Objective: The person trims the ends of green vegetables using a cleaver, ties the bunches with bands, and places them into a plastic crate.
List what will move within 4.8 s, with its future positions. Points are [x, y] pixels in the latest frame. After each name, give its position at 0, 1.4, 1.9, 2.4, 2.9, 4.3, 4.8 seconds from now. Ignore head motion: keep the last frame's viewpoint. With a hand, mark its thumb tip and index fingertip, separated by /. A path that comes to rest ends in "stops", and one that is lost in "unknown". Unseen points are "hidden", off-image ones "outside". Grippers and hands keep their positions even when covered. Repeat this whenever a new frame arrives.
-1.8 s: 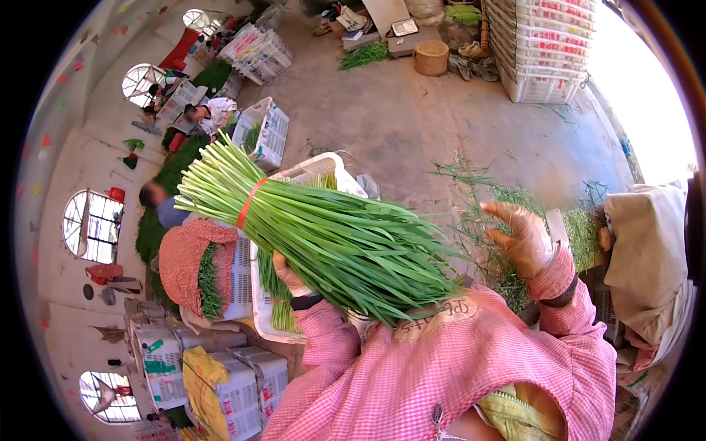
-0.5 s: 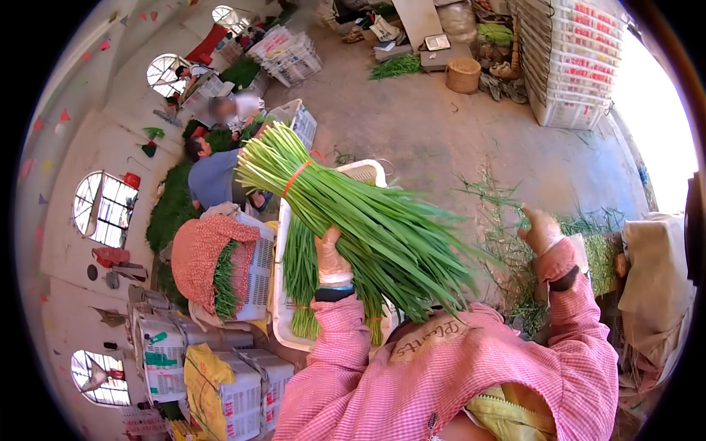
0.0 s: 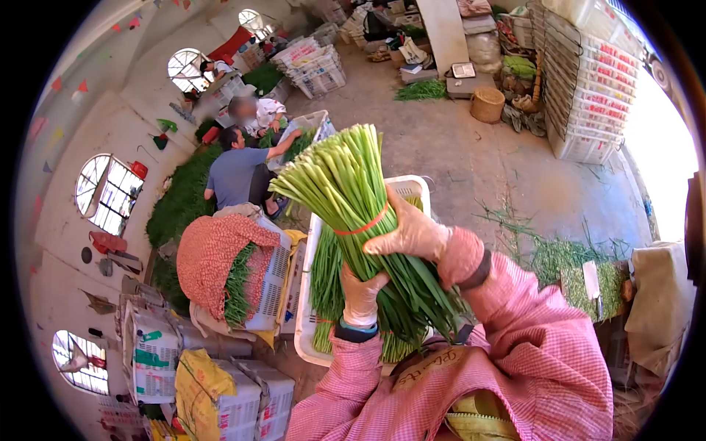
banded bunch of green chives: [375, 248] [437, 257] [386, 242] [370, 248] [357, 235] hidden hidden
left hand: [390, 269]/[376, 244] [431, 265]/[441, 253] [332, 233]/[330, 233] [379, 280]/[340, 262] [363, 278]/[331, 258] [515, 367]/[514, 355] [536, 375]/[534, 366]
right hand: [368, 247]/[376, 171] [458, 249]/[450, 233] [387, 215]/[383, 222] [362, 230]/[377, 232] [365, 214]/[378, 203] outside outside

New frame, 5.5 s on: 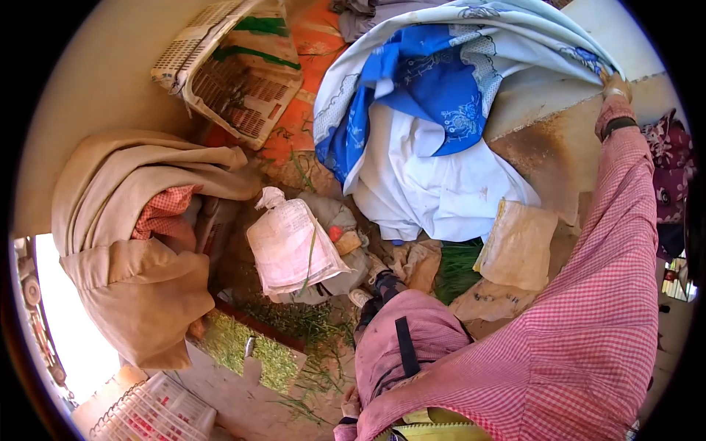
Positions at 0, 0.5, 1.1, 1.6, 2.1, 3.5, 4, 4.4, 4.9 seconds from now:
banded bunch of green chives: hidden hidden hidden [395, 175] [417, 189] [277, 332] [233, 367] outside [287, 396]
blue and white floral cloth: [441, 77] [412, 88] [412, 88] hidden hidden hidden hidden hidden hidden
plain pale blue sheet: [436, 190] [436, 190] [432, 159] [386, 99] stops
left hand: [356, 391]/[353, 387] [363, 365]/[360, 363] [372, 353]/[369, 351] [372, 355]/[368, 354] [370, 352]/[366, 350] [265, 324]/[223, 303] [328, 408]/[296, 401] outside/[242, 432] [279, 376]/[269, 382]
right hand: [606, 67]/[608, 66] [422, 208]/[419, 178] [465, 91]/[472, 88] [422, 160]/[415, 153] [417, 201]/[408, 194] [281, 331]/[235, 258] [188, 363]/[179, 337] outside/[246, 426] [257, 358]/[244, 355]

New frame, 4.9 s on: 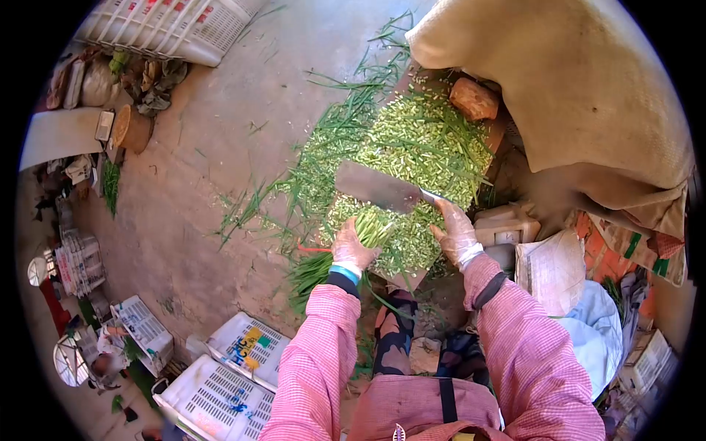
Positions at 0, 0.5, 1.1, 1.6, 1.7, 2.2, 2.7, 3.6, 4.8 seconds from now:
banded bunch of green chives: [333, 260] [339, 255] [333, 257] [335, 261] [333, 259] outside hidden outside outside
steel cleaver: [386, 190] [385, 200] [403, 221] [374, 203] [376, 203] [393, 204] stops
left hand: [378, 248]/[352, 218] [392, 238]/[364, 209] [388, 236]/[365, 212] [386, 239]/[364, 214] [385, 241]/[359, 213] outside/[195, 380] unknown
right hand: [433, 227]/[438, 198] [411, 225]/[414, 223] [429, 247]/[434, 248] [398, 228]/[402, 226] [405, 228]/[408, 220] outside/[307, 383] unknown

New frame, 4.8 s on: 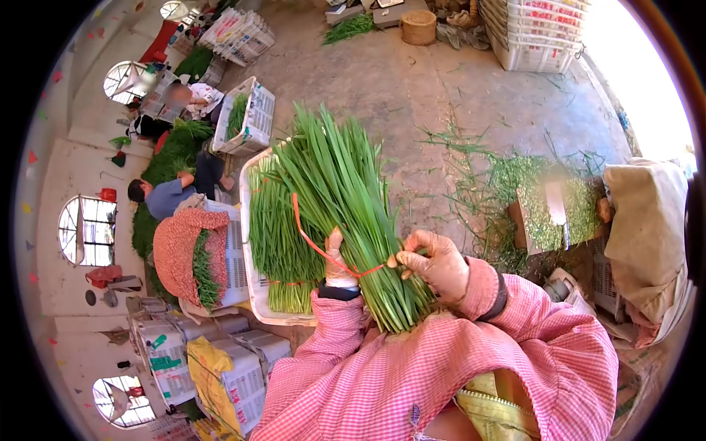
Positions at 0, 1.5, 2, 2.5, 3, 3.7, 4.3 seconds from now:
banded bunch of green chives: [353, 226] [313, 256] [327, 253] [375, 241] [374, 240] [349, 251] [371, 259]
left hand: [339, 230]/[362, 213] [304, 267]/[310, 252] [316, 272]/[324, 254] [379, 256]/[375, 234] [382, 256]/[379, 230] [340, 269]/[353, 239] [354, 267]/[366, 245]
right hand: [401, 252]/[399, 253] [343, 216]/[327, 191] [329, 226]/[320, 214] [369, 242]/[365, 230] [378, 245]/[378, 234] [351, 258]/[353, 247] [364, 267]/[373, 244]

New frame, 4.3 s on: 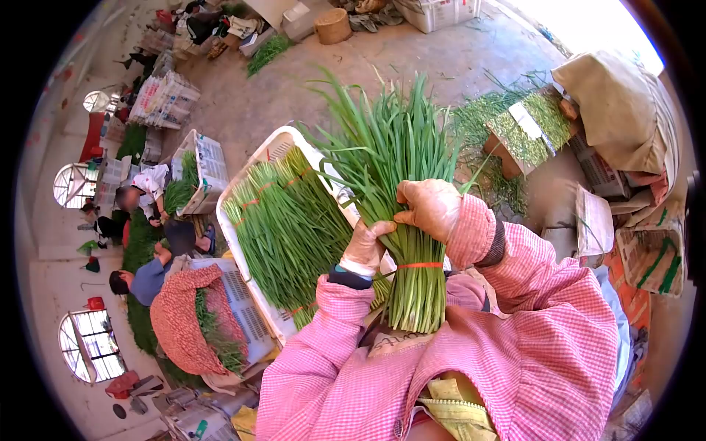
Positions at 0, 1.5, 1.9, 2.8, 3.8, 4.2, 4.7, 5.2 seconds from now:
banded bunch of green chives: [406, 209] [367, 211] [364, 210] [388, 210] [384, 216] [386, 221] [413, 208] [390, 216]
left hand: [392, 226]/[392, 200] [374, 230]/[377, 217] [375, 237]/[379, 220] [397, 234]/[389, 213] [367, 246]/[380, 228] [365, 250]/[379, 234] [355, 232]/[355, 229] [386, 217]/[377, 204]
right hand: [404, 220]/[401, 192] [402, 227]/[408, 224] [400, 244]/[403, 246] [430, 248]/[447, 211] [437, 191]/[434, 192] [475, 155]/[471, 155] [422, 233]/[402, 234] [396, 213]/[404, 200]

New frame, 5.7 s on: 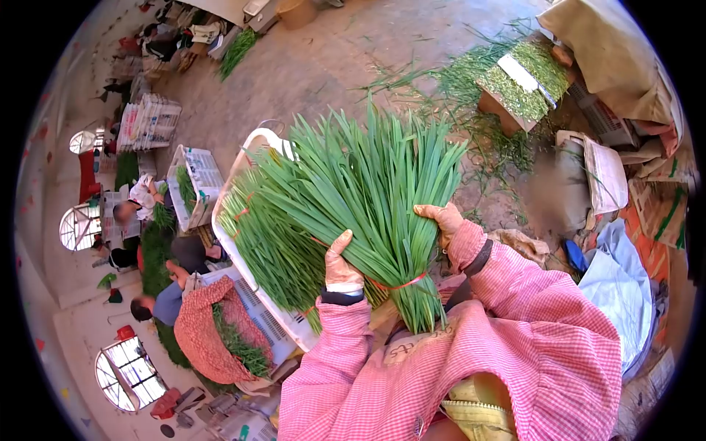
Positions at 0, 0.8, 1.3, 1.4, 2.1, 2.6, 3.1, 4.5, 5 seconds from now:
banded bunch of green chives: [384, 220] [386, 220] [387, 220] [388, 221] [393, 212] [401, 205] [413, 199] [402, 208] [385, 183]
left hand: [349, 234]/[353, 216] [357, 247]/[359, 228] [360, 225]/[357, 212] [363, 227]/[363, 215] [393, 224]/[379, 206] [398, 218]/[387, 202] [414, 214]/[400, 194] [372, 220]/[371, 207] [317, 166]/[330, 160]
right hand: [414, 208]/[410, 201] [397, 241]/[391, 220] [406, 230]/[401, 214] [408, 231]/[401, 220] [398, 183]/[380, 166] [510, 110]/[533, 84] [463, 111]/[464, 112] [431, 196]/[437, 179] [420, 206]/[423, 174]

